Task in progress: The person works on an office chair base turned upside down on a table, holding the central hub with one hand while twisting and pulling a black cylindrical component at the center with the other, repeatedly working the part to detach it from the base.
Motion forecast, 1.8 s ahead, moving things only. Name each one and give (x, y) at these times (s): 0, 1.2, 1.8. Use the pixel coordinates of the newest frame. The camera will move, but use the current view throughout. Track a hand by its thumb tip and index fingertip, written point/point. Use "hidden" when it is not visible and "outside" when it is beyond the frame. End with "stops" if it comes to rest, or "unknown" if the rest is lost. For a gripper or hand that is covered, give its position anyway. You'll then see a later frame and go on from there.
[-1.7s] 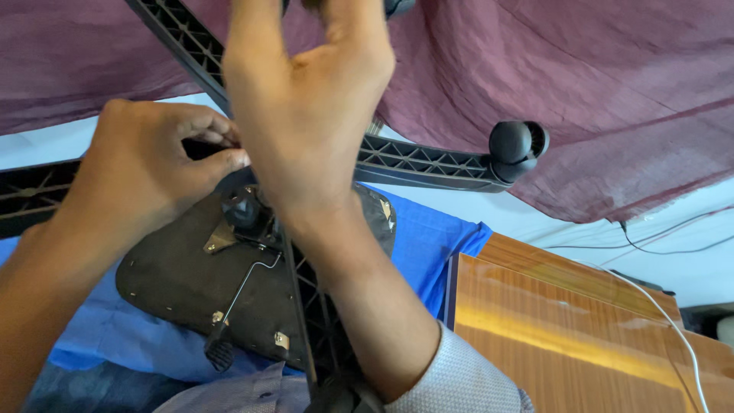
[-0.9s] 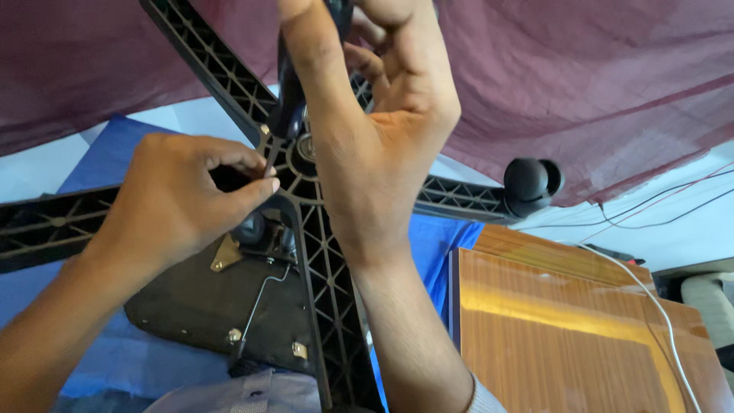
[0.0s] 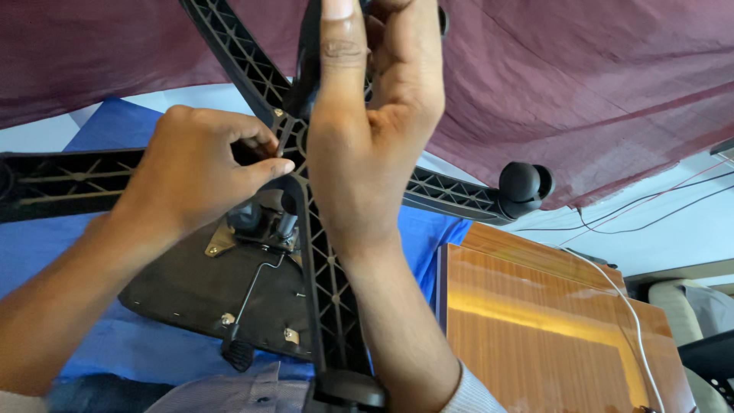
black-handled screwdriver: (305, 67) (383, 61) (361, 48)
left hand: (286, 168)/(274, 148) (285, 177)/(272, 163) (275, 175)/(272, 153)
right hand: (328, 13)/(326, 21) (370, 18)/(365, 27) (333, 6)/(346, 14)

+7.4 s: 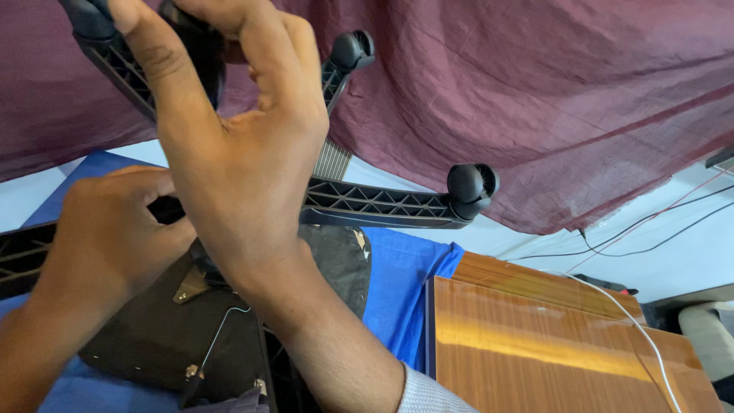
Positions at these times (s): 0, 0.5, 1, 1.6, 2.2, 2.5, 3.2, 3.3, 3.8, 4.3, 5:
black-handled screwdriver: hidden hidden (204, 66) (235, 74) (224, 100) (202, 88) (180, 106) (178, 105) (204, 86) (195, 68) (187, 101)
left hand: (209, 216)/(195, 190) (203, 214)/(191, 190) (206, 211)/(188, 193) (210, 212)/(195, 197) (209, 222)/(208, 184) (209, 225)/(206, 195) (203, 217)/(200, 188) (200, 223)/(196, 196) (211, 220)/(191, 207) (211, 218)/(203, 197) (194, 215)/(181, 198)

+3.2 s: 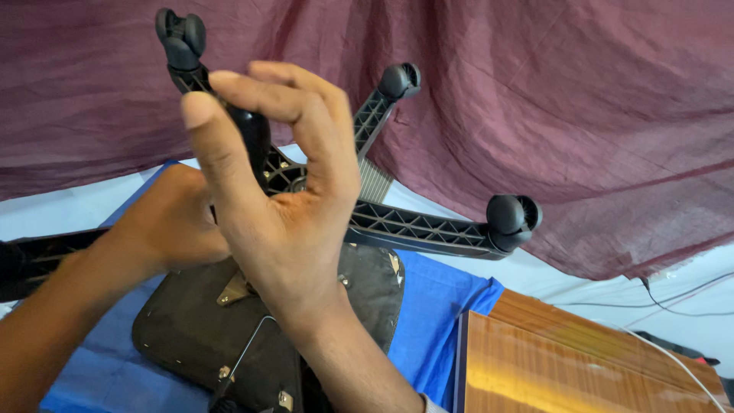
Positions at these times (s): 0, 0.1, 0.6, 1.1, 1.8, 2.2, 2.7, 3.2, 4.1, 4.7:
black-handled screwdriver: (253, 143) (252, 142) (273, 127) (267, 111) (257, 138) (255, 134) (270, 129) (283, 130) (274, 134) (271, 113)
left hand: (251, 232)/(252, 206) (247, 236)/(247, 213) (257, 235)/(241, 222) (257, 234)/(253, 214) (242, 229)/(233, 213) (253, 227)/(241, 210) (252, 237)/(243, 215) (258, 237)/(251, 219) stops
right hand: (201, 108)/(228, 98) (194, 112)/(221, 102) (220, 96)/(253, 91) (226, 115)/(249, 99) (198, 108)/(230, 85) (188, 107)/(219, 85) (206, 97)/(232, 81) (229, 96)/(248, 86) (221, 93)/(253, 84) (229, 96)/(254, 80)

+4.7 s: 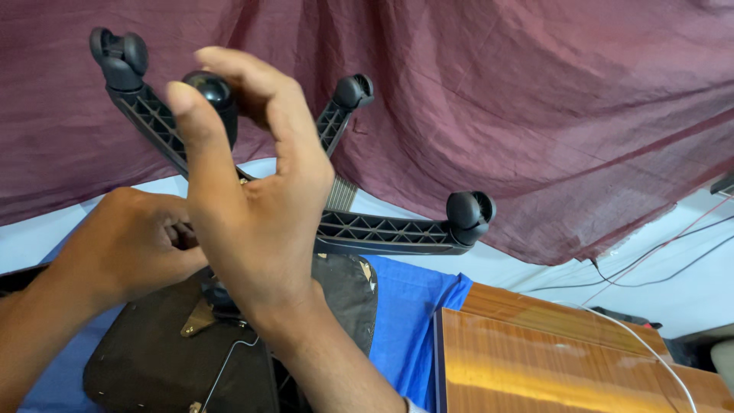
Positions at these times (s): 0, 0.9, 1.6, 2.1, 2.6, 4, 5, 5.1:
black-handled screwdriver: (224, 124) (220, 136) (220, 148) (214, 148) (212, 144) (233, 123) (197, 147) (203, 150)
left hand: (227, 252)/(222, 232) (215, 255)/(201, 239) (219, 261)/(204, 247) (217, 259)/(197, 251) (219, 253)/(205, 232) (229, 252)/(213, 240) (236, 239)/(209, 241) (236, 238)/(204, 242)
right hand: (176, 109)/(202, 91) (172, 115)/(186, 96) (163, 123)/(198, 107) (155, 139)/(180, 117) (146, 112)/(190, 100) (190, 115)/(214, 97) (192, 86)/(204, 61) (187, 92)/(212, 67)

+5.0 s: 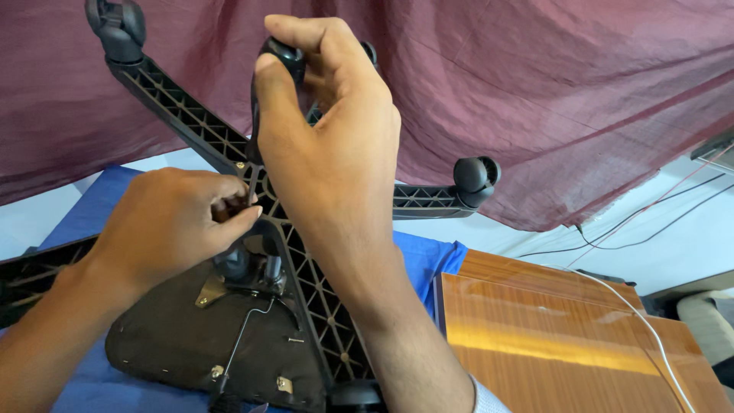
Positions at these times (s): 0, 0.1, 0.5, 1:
black-handled screwdriver: (259, 112) (261, 116) (237, 115) (254, 117)
left hand: (262, 212)/(234, 214) (260, 211)/(227, 217) (260, 214)/(242, 204) (262, 209)/(250, 200)
right hand: (259, 52)/(269, 28) (250, 58)/(273, 34) (240, 60)/(232, 9) (251, 38)/(273, 25)

